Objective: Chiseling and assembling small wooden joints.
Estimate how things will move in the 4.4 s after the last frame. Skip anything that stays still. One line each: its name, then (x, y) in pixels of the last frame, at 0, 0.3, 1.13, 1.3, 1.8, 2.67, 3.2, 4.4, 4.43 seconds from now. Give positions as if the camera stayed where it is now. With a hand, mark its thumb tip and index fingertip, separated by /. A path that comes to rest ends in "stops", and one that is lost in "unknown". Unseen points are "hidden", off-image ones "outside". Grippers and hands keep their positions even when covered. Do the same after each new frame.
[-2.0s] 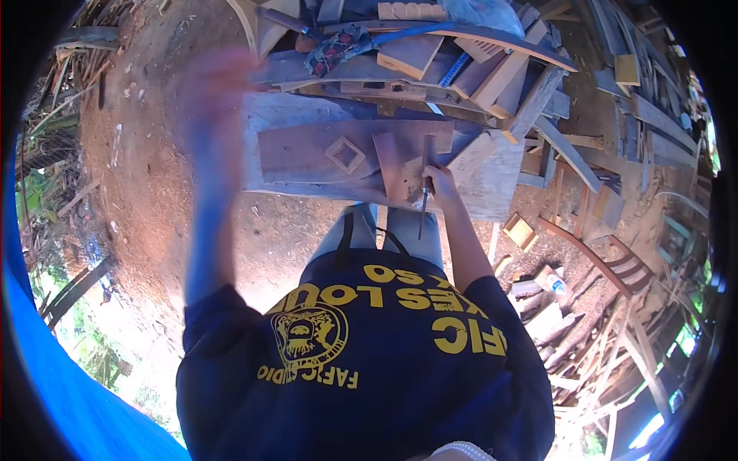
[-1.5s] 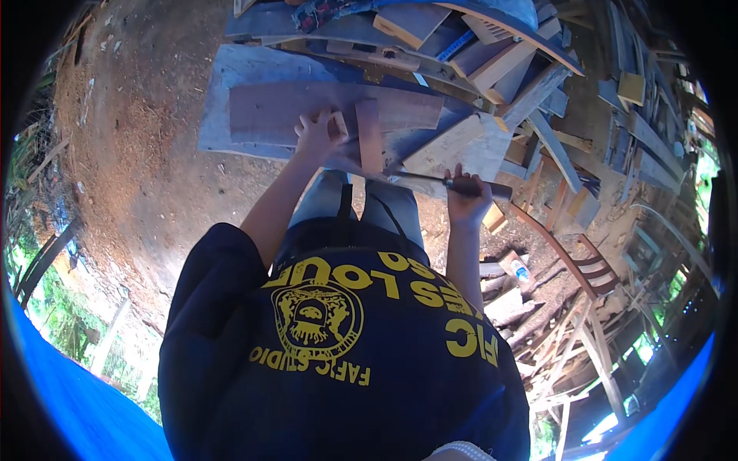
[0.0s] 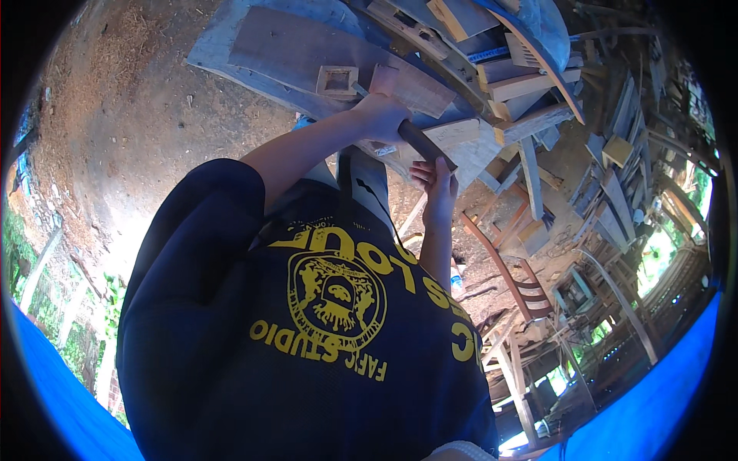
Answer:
wooden-handled chisel: (408, 133) (408, 125) (392, 95) (354, 83) (325, 90) (327, 79) (332, 97) (406, 140) (406, 138)
reddish-brown wooden mallet block: (383, 83) (383, 83) (383, 83) (383, 83) (392, 93) (395, 123) (388, 123) hidden hidden
left hand: (402, 139)/(396, 130) (404, 135)/(398, 125) (404, 103)/(401, 82) (370, 91)/(372, 63) (332, 95)/(345, 63) (326, 88)/(349, 67) (333, 101)/(340, 82) (408, 149)/(410, 134) (407, 148)/(410, 132)
right hand: (443, 159)/(424, 162) (438, 150)/(426, 153) (440, 126)/(419, 121) (378, 130)/(391, 127) (368, 131)/(390, 119) (375, 144)/(375, 149) (392, 137)/(392, 143) (377, 151)/(392, 130) (379, 149)/(391, 130)

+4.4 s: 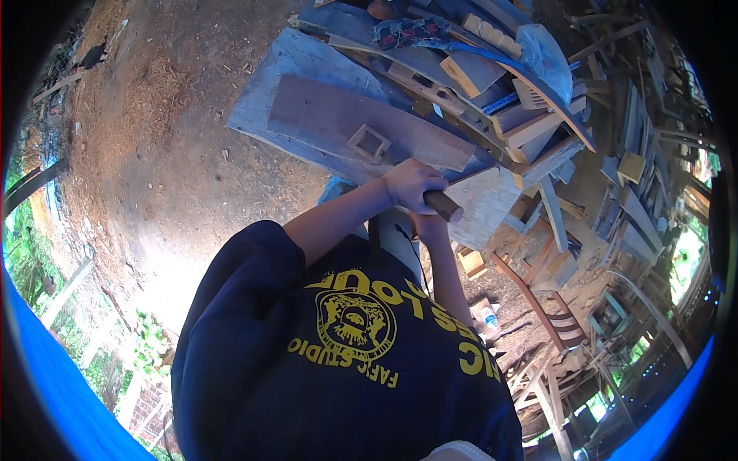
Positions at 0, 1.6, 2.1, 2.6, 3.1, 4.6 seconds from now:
reddish-brown wooden mallet block: hidden (466, 228) (496, 246) (547, 291) (577, 312) (450, 224)
right hand: (410, 206)/(420, 187) (460, 261)/(473, 255) (479, 270)/(470, 263) (513, 302)/(520, 286) (549, 314)/(543, 286) (464, 250)/(467, 247)

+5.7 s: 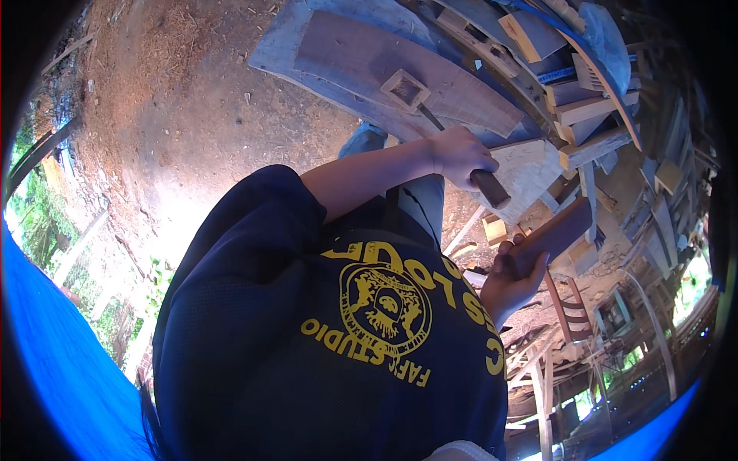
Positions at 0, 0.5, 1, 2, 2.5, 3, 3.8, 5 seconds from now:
wooden-handled chisel: (479, 176) (478, 173) (479, 172) (484, 170) (480, 163) (477, 161) (478, 165) (486, 153)
reddish-brown wooden mallet block: (548, 239) (539, 233) (549, 239) (559, 300) (510, 211) (545, 228) (564, 292) (563, 251)
left hand: (478, 183)/(483, 171) (477, 179)/(483, 168) (480, 177)/(484, 167) (481, 174)/(484, 162) (482, 174)/(485, 163) (480, 171)/(482, 161) (482, 169)/(485, 161) (490, 161)/(493, 150)
right hand: (549, 254)/(540, 234) (537, 250)/(526, 235) (545, 254)/(537, 236) (506, 278)/(514, 264) (533, 269)/(523, 252) (515, 254)/(516, 246) (554, 302)/(550, 293) (552, 264)/(555, 253)

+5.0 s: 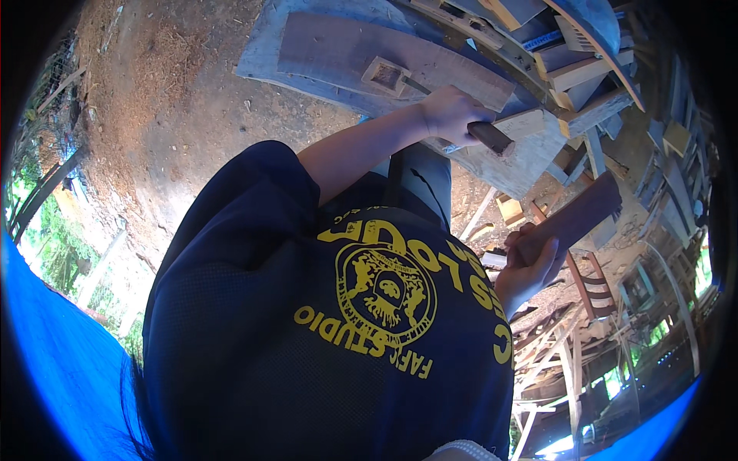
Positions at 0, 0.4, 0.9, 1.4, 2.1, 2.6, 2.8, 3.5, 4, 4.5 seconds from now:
wooden-handled chisel: (476, 128) (475, 122) (472, 119) (478, 113) (480, 123) (474, 111) (471, 120) (468, 137) (389, 73) (437, 91)
reddish-brown wooden mallet block: (567, 221) (602, 278) (608, 272) (631, 286) (568, 190) (609, 233) (509, 152) (571, 217) (565, 221) (569, 231)
small square wooden frame: (386, 76) (386, 76) (386, 76) (386, 76) (386, 76) (386, 76) (386, 76) (386, 76) (402, 76) (399, 68)
left hand: (482, 135)/(483, 124) (482, 131)/(482, 119) (480, 129)/(480, 117) (487, 122)/(488, 110) (482, 128)/(486, 118) (482, 124)/(484, 112) (476, 127)/(478, 116) (465, 143)/(474, 126) (409, 83)/(397, 58) (442, 99)/(439, 83)
right hand: (555, 236)/(560, 224) (585, 278)/(589, 259) (589, 281)/(584, 246) (597, 269)/(597, 241) (552, 209)/(544, 200) (592, 239)/(588, 219) (513, 185)/(518, 181) (564, 235)/(563, 221) (560, 236)/(556, 222) (562, 245)/(557, 228)

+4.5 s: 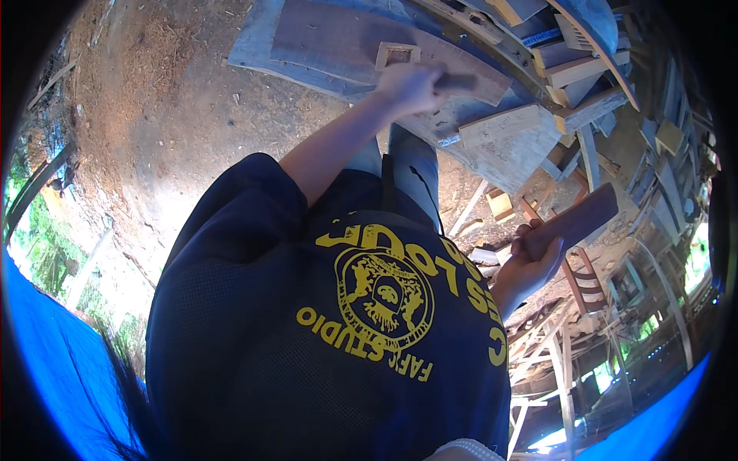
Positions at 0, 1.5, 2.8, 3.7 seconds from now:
wooden-handled chisel: (436, 83) (490, 79) (491, 91) (490, 77)
reddish-brown wooden mallet block: (570, 224) (677, 318) (574, 146) (567, 138)
left hand: (441, 91)/(437, 75) (499, 88)/(501, 70) (495, 97)/(502, 83) (495, 85)/(499, 68)
right hand: (564, 238)/(557, 221) (663, 300)/(669, 269) (555, 178)/(567, 163) (553, 174)/(569, 161)

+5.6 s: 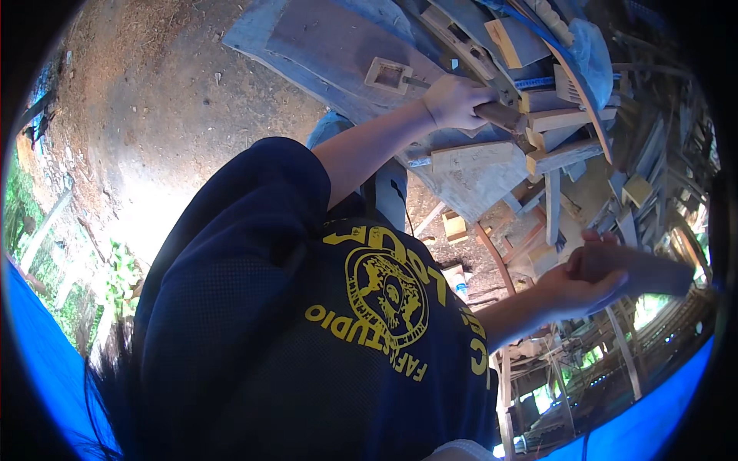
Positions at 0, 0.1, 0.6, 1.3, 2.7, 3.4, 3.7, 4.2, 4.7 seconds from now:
wooden-handled chisel: (481, 109) (489, 120) (483, 120) (488, 111) (484, 105) (475, 142) (475, 141) (474, 136) (468, 127)
reddish-brown wooden mallet block: (632, 270) (529, 157) (525, 164) (604, 277) (572, 191) (519, 178) (532, 177) (535, 179) (568, 224)
left hand: (489, 115)/(493, 101) (493, 123)/(498, 110) (489, 123)/(493, 112) (491, 118)/(500, 105) (492, 112)/(494, 99) (473, 143)/(497, 136) (476, 146)/(492, 135) (472, 140)/(485, 129) (472, 134)/(479, 122)
right hand: (601, 241)/(603, 226) (532, 189)/(551, 189) (515, 184)/(532, 182) (582, 231)/(587, 216) (538, 194)/(546, 185) (504, 197)/(512, 195) (517, 196)/(526, 195) (521, 200)/(528, 194) (547, 241)/(540, 223)

